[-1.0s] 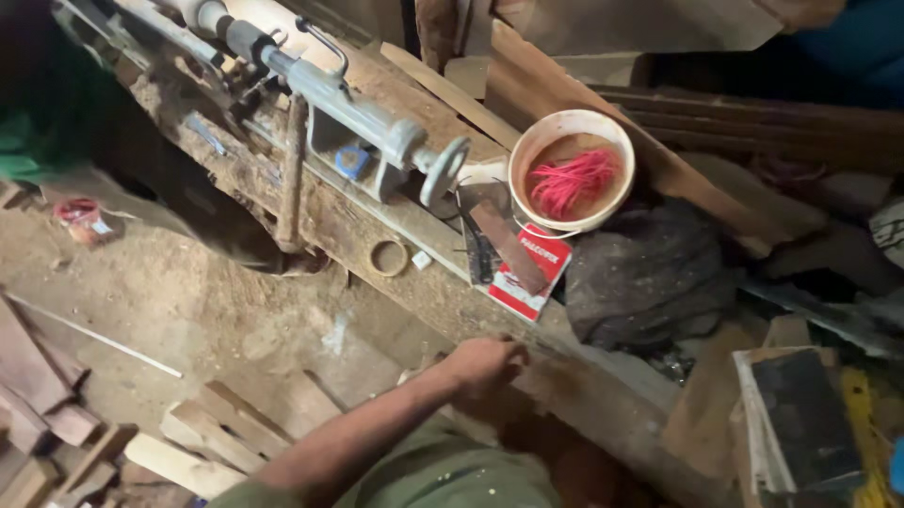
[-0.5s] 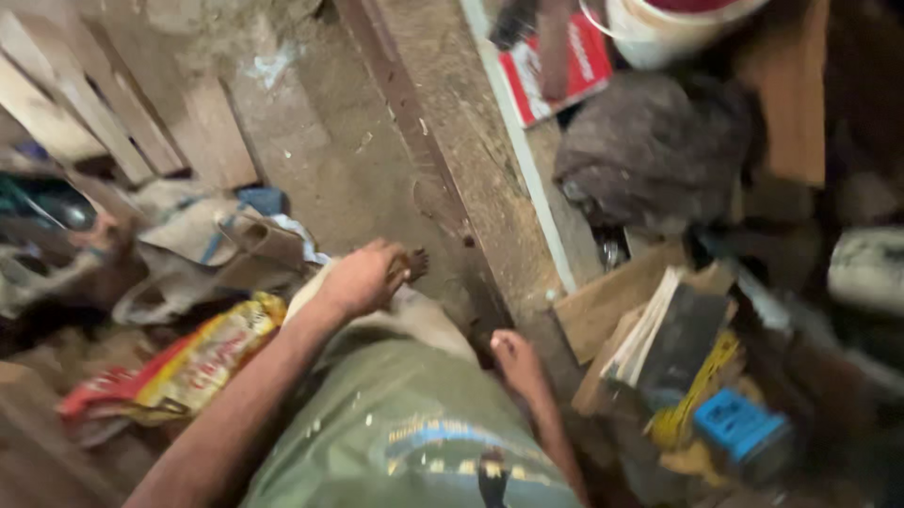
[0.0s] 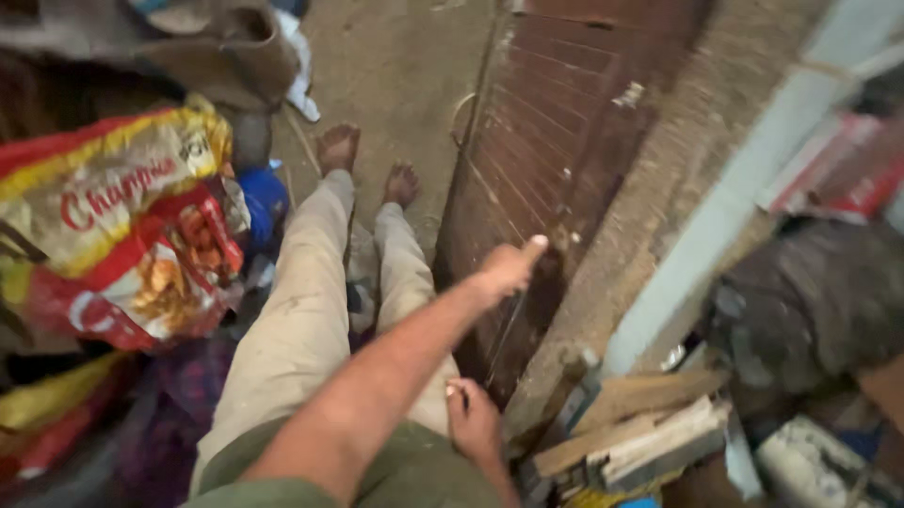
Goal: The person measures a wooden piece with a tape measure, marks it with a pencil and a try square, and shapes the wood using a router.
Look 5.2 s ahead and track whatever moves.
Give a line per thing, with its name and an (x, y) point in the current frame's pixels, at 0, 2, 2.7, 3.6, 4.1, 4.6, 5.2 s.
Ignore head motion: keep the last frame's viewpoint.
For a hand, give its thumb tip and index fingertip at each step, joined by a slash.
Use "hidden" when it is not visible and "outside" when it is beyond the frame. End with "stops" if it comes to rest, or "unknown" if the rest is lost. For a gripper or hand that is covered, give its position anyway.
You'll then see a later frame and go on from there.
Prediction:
green circular saw: hidden (498, 140) (536, 134) (492, 107) (396, 272) (452, 366) (487, 404)
dark brown cabinet door: (548, 124) hidden hidden hidden (504, 5) (566, 124) (580, 134)
black saw power cord with white plug: hidden hidden hidden hidden (406, 152) (509, 292) (483, 244)
right hand: (450, 392)/(453, 380) (423, 364)/(431, 367) (522, 160)/(530, 166) (492, 132)/(510, 133) (395, 317)/(410, 299) (399, 387)/(421, 366) (430, 391)/(450, 367)

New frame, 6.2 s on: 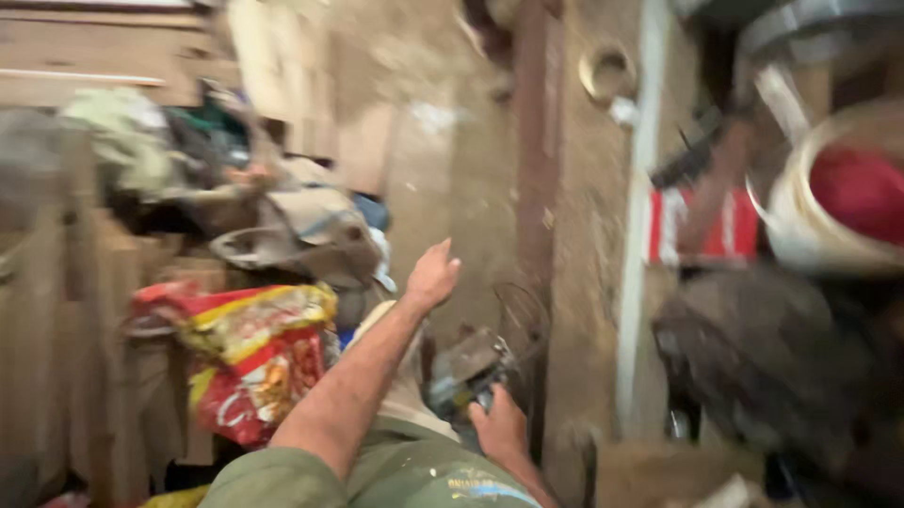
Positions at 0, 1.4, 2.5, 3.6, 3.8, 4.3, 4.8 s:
green circular saw: (469, 375) outside outside hidden hidden outside outside
black saw power cord with white plug: (523, 303) outside outside hidden hidden outside outside
left hand: (457, 264)/(448, 247) (250, 27)/(250, 44) outside outside outside outside outside
right hand: (474, 406)/(492, 386) outside outside outside outside outside outside

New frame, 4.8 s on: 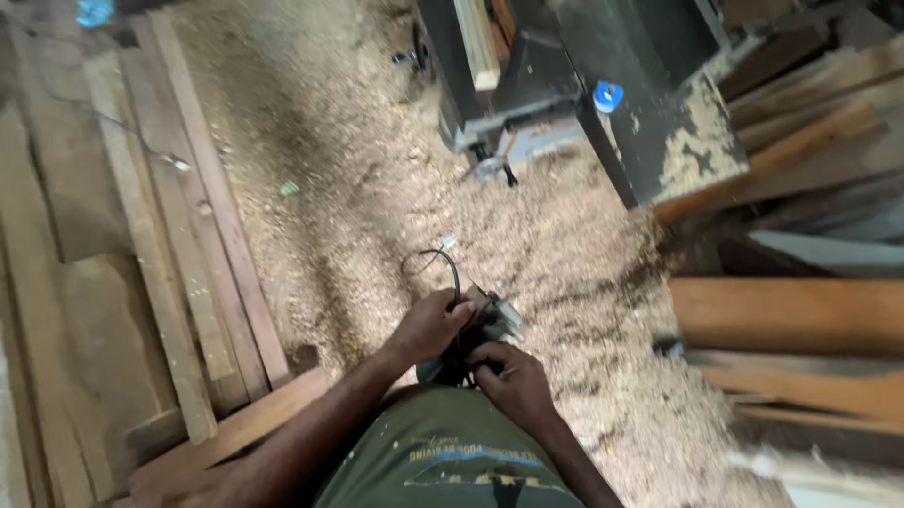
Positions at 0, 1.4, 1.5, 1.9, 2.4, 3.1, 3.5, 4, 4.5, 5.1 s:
green circular saw: (473, 336) (445, 113) (419, 84) outside outside outside outside outside outside outside
black saw power cord with white plug: (435, 257) (369, 147) (393, 128) (323, 12) outside outside outside outside outside outside
left hand: (468, 305)/(462, 310) (341, 151)/(343, 148) (366, 121)/(377, 129) (281, 15)/(296, 42) outside (343, 0)/(363, 0) outside outside outside outside
right hand: (480, 370)/(473, 361) (458, 108)/(459, 104) (431, 74)/(431, 67) outside outside outside outside outside outside outside

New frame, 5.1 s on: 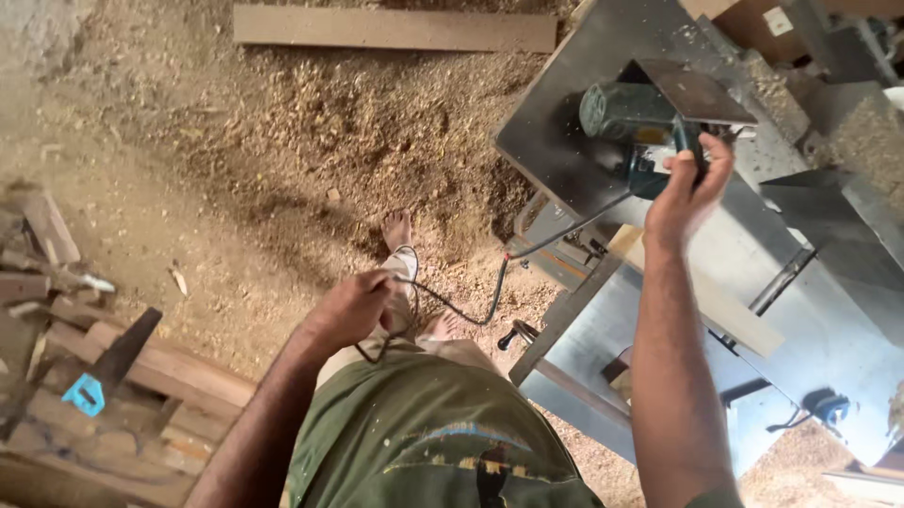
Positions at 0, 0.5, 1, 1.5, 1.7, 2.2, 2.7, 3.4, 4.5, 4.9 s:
black saw power cord with white plug: (459, 310) (512, 292) (509, 334) (453, 366) (357, 328) (127, 285) (65, 383) outside (305, 327) (394, 453)
blue extension cord with white socket: (320, 456) (320, 456) (320, 456) (320, 456) (320, 456) (320, 456) (320, 456) (320, 456) (305, 449) (233, 461)
left hand: (388, 284)/(395, 288) (503, 333)/(495, 357) (537, 397)/(530, 397) (515, 314)/(483, 341) (521, 236)/(508, 241) (565, 80)/(555, 99) (244, 397)/(269, 365) outside (237, 364)/(250, 354) (279, 490)/(288, 485)
right hand: (686, 157)/(704, 141) (524, 348)/(482, 323) (463, 436)/(446, 437) (393, 397)/(383, 402) (302, 375)/(293, 377) outside (67, 442)/(84, 455) outside/(206, 502) (310, 462)/(312, 466) outside

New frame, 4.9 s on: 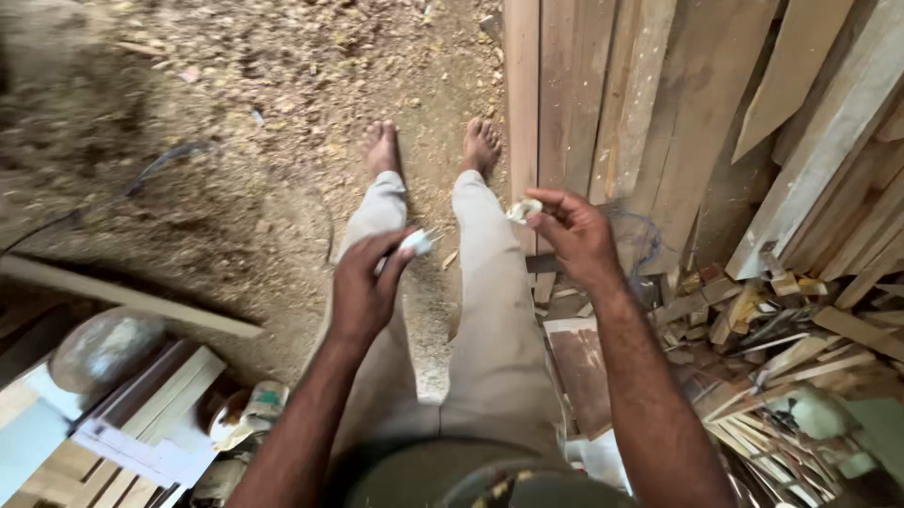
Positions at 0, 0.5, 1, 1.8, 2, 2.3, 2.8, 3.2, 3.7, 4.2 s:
black saw power cord with white plug: (177, 155) (118, 214) (114, 335) (94, 164) outside outside outside outside outside outside
blue extension cord with white socket: (524, 212) (481, 238) (483, 238) (471, 135) (426, 140) (426, 140) hidden hidden hidden hidden
left hand: (401, 268)/(399, 249) (439, 351)/(442, 326) (443, 364)/(443, 341) (296, 399)/(266, 358) (248, 423)/(235, 388) (229, 437)/(220, 414) (165, 369)/(139, 351) outside outside outside
right hand: (530, 225)/(528, 209) (508, 313)/(504, 292) (496, 326)/(499, 310) (498, 200)/(503, 172) (516, 243)/(526, 215) (449, 296)/(460, 272) (300, 173)/(329, 143) outside outside outside

